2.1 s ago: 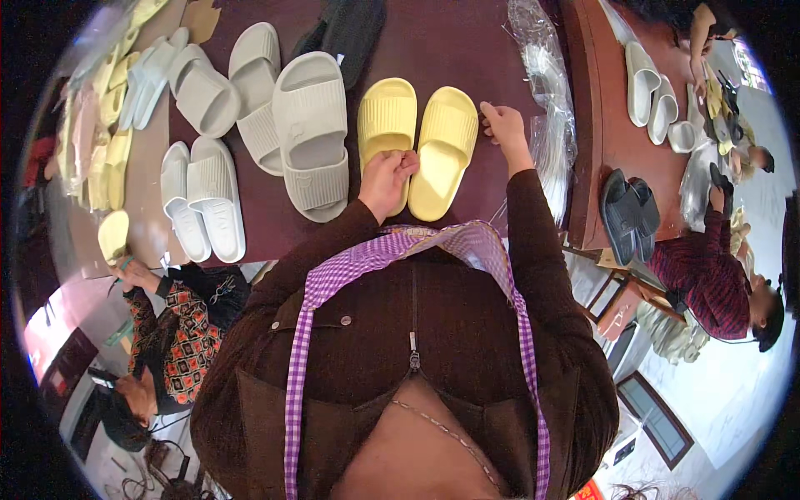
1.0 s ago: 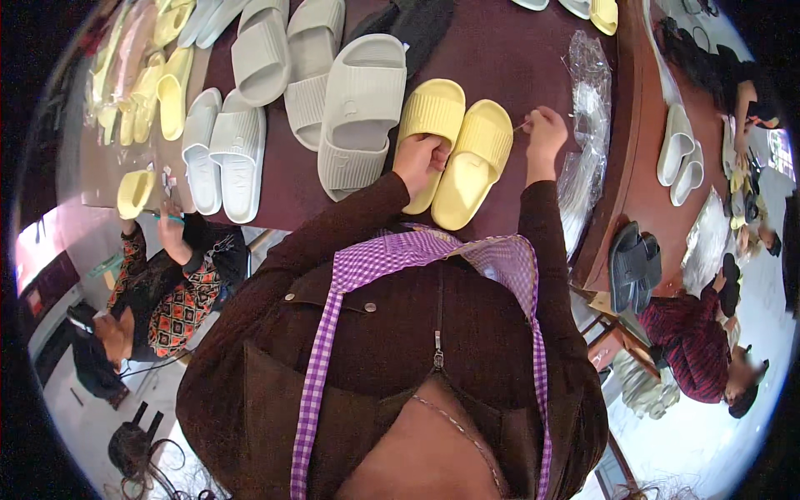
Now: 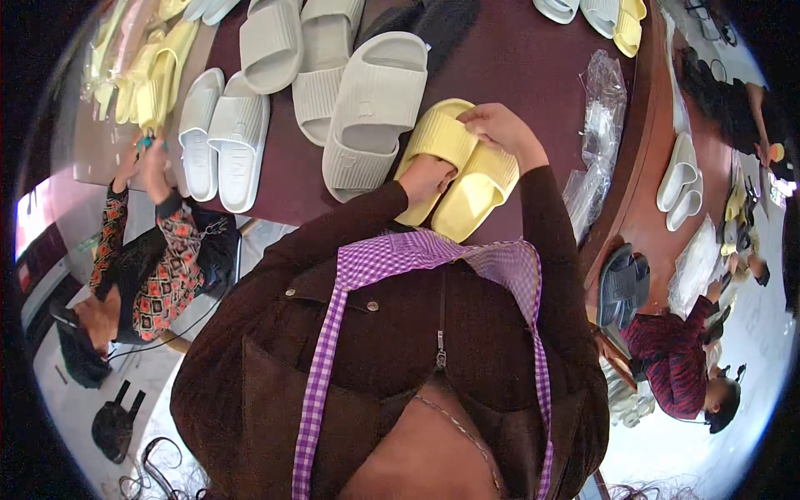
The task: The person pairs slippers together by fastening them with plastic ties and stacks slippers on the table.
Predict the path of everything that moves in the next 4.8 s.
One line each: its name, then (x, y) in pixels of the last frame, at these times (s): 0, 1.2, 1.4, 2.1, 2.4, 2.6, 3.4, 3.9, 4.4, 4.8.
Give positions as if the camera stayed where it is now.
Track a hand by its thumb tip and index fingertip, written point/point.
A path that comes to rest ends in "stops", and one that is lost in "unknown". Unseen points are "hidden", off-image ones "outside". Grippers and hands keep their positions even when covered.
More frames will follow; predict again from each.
yellow slipper: (435, 150) (435, 184) (436, 183) (433, 173) (434, 173) (434, 173) (431, 171) (433, 173) (441, 155) (449, 145)
yellow slipper: (476, 190) (475, 203) (473, 201) (478, 190) (477, 190) (477, 190) (475, 191) (475, 192) (479, 180) (494, 163)
thin clear plastic tie: (461, 124) (500, 127) (501, 126) (509, 135) (508, 133) (506, 133) (499, 134) (493, 140) hidden hidden
left hand: (454, 168)/(453, 177) (509, 121)/(516, 116) (504, 125)/(514, 120) (500, 130)/(502, 132) (500, 131)/(503, 133) (500, 130)/(503, 134) (492, 134)/(495, 138) (490, 141)/(492, 145) (392, 154)/(400, 137) (297, 144)/(291, 131)
right hand: (469, 125)/(461, 121) (495, 126)/(489, 123) (498, 127)/(493, 119) (518, 135)/(526, 123) (516, 135)/(522, 129) (512, 135)/(517, 132) (503, 136)/(511, 133) (500, 140)/(508, 136) (479, 189)/(480, 186) (473, 150)/(487, 156)

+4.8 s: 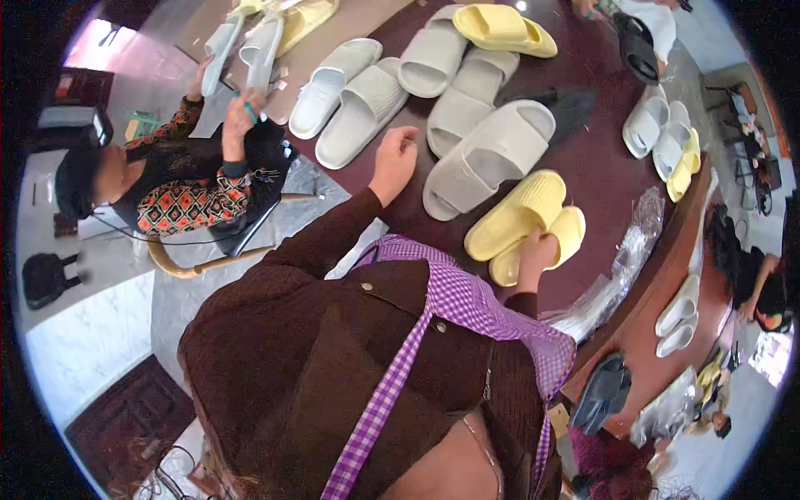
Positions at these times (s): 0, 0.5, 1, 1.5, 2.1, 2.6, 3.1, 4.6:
yellow slipper: (515, 214) (680, 330) (675, 358) (675, 358) (675, 358) hidden hidden hidden
yellow slipper: (545, 245) (694, 345) (680, 362) (680, 362) (680, 362) hidden hidden hidden
light gray slipper: (496, 151) (496, 151) (496, 151) (522, 155) (518, 109) (516, 191) (517, 207) (525, 208)
light gray slipper: (458, 186) (458, 186) (458, 186) (494, 215) (542, 283) (542, 251) (542, 251) (552, 250)
left hand: (411, 144)/(411, 130) (426, 150)/(424, 138) (446, 151)/(443, 121) (494, 161)/(496, 143) (503, 97)/(509, 93) (496, 188)/(509, 160) (502, 208)/(509, 185) (536, 288)/(544, 284)
right hand: (536, 226)/(542, 237) (693, 350)/(696, 358) (521, 234)/(522, 227) (486, 243)/(510, 223) (571, 311)/(587, 297) (610, 263)/(613, 262) (558, 300)/(557, 306) (539, 310)/(540, 313)

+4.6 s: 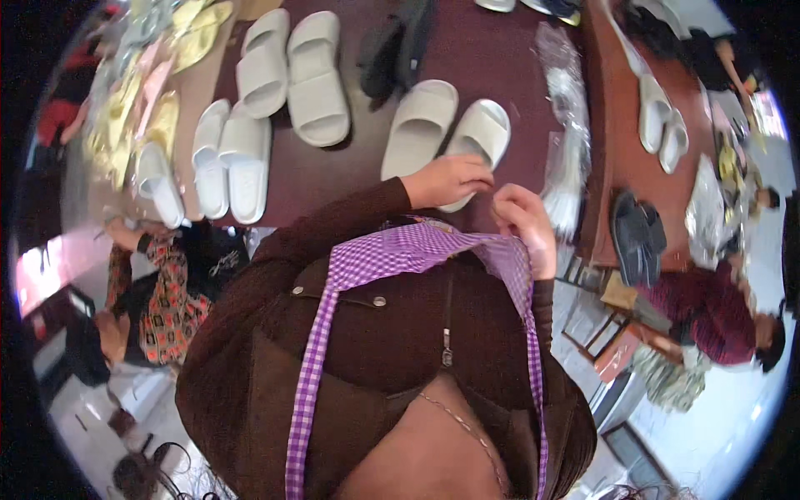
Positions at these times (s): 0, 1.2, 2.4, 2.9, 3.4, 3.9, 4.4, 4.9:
light gray slipper: (475, 147) (463, 150) (459, 145) stops
thin clear plastic tie: (492, 190) hidden (504, 141) (506, 112) (511, 115) (504, 117) (503, 123) (501, 112)
left hand: (484, 191)/(491, 182) (420, 197)/(417, 194) (446, 165)/(440, 166) (452, 169)/(446, 167) (445, 174)/(442, 176) (421, 161)/(415, 162) (405, 174)/(398, 175) (419, 146)/(418, 143)
right hand: (498, 207)/(501, 211) (456, 176)/(453, 172) (510, 143)/(508, 135) (500, 110)/(507, 118) (512, 112)/(516, 118) (512, 108)/(506, 114) (513, 113)/(507, 118) (511, 105)/(505, 110)

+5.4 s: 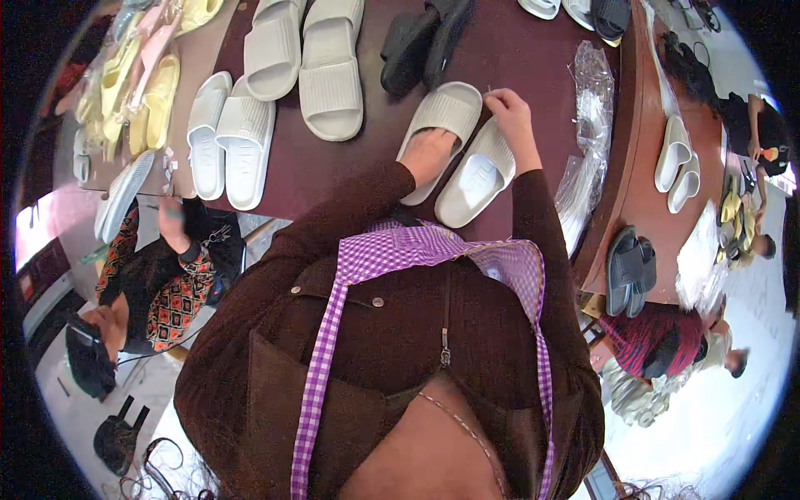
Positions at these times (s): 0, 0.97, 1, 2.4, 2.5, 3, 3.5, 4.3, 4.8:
light gray slipper: (440, 134) (432, 156) (432, 156) (431, 162) (432, 162) (438, 169) (437, 170) (429, 168) (412, 154)
light gray slipper: (479, 171) (480, 173) (480, 173) (478, 188) (478, 187) (483, 192) (482, 193) (476, 194) (469, 185)
thin clear plastic tie: (488, 92) (507, 113) (506, 113) (496, 129) (491, 130) (484, 143) (481, 143) (481, 142) (478, 130)
left hand: (448, 145)/(449, 141) (481, 113)/(484, 111) (481, 114)/(483, 113) (477, 135)/(481, 133) (473, 131)/(478, 131) (475, 131)/(473, 140) (474, 131)/(469, 142) (478, 140)/(468, 149) (476, 123)/(477, 126)
right hand: (490, 98)/(489, 94) (514, 117)/(512, 110) (513, 120)/(511, 112) (500, 136)/(502, 128) (498, 140)/(498, 130) (490, 150)/(488, 142) (486, 150)/(486, 143) (493, 143)/(494, 138) (490, 131)/(489, 135)

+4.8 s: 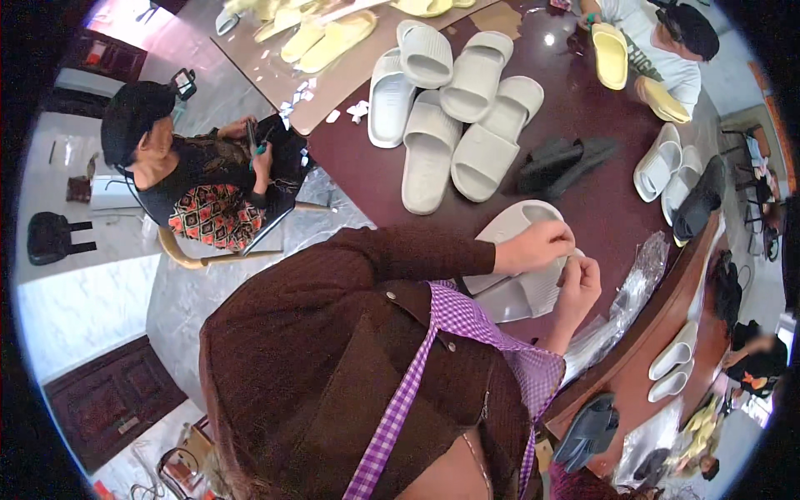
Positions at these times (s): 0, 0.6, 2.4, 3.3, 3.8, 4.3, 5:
light gray slipper: (512, 241) (509, 251) (432, 245) (493, 249) stops
light gray slipper: (530, 290) (532, 293) (463, 286) (526, 281) (523, 280) (517, 282) (515, 282)
thin clear plastic tie: (571, 254) (569, 260) (555, 227) stops

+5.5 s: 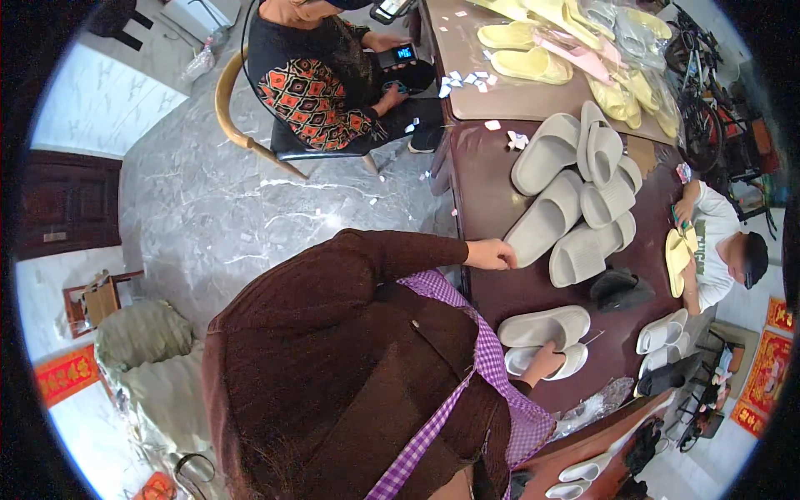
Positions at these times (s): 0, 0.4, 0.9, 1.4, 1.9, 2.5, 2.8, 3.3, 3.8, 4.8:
light gray slipper: (545, 327) (544, 327) (543, 327) (544, 326) (561, 363) (579, 496) (579, 496) (579, 496) (579, 496) hidden
light gray slipper: (548, 361) (546, 360) (543, 360) (544, 359) (588, 376) outside outside outside outside hidden
pale gray slipper: (545, 219) (545, 219) (545, 219) (545, 219) (545, 219) (545, 219) (545, 219) (553, 198) (528, 238) (542, 366)
pale gray slipper: (546, 152) (546, 152) (546, 152) (546, 152) (546, 152) (546, 152) (549, 152) (540, 143) (547, 185) (572, 338)
left hand: (505, 268)/(512, 268) (505, 268)/(513, 269) (503, 268)/(512, 269) (502, 265)/(511, 267) (498, 260)/(503, 261) (526, 218)/(525, 204) (538, 195)/(546, 161) (559, 170)/(556, 150) (531, 197)/(527, 183) (539, 349)/(558, 339)
right hand: (554, 342)/(555, 353) (555, 342)/(558, 353) (554, 341)/(557, 353) (555, 341)/(557, 352) (568, 382)/(574, 382) (569, 444)/(572, 440) (524, 330)/(526, 323) (507, 335)/(508, 330) (507, 333)/(509, 327) (511, 409)/(507, 411)

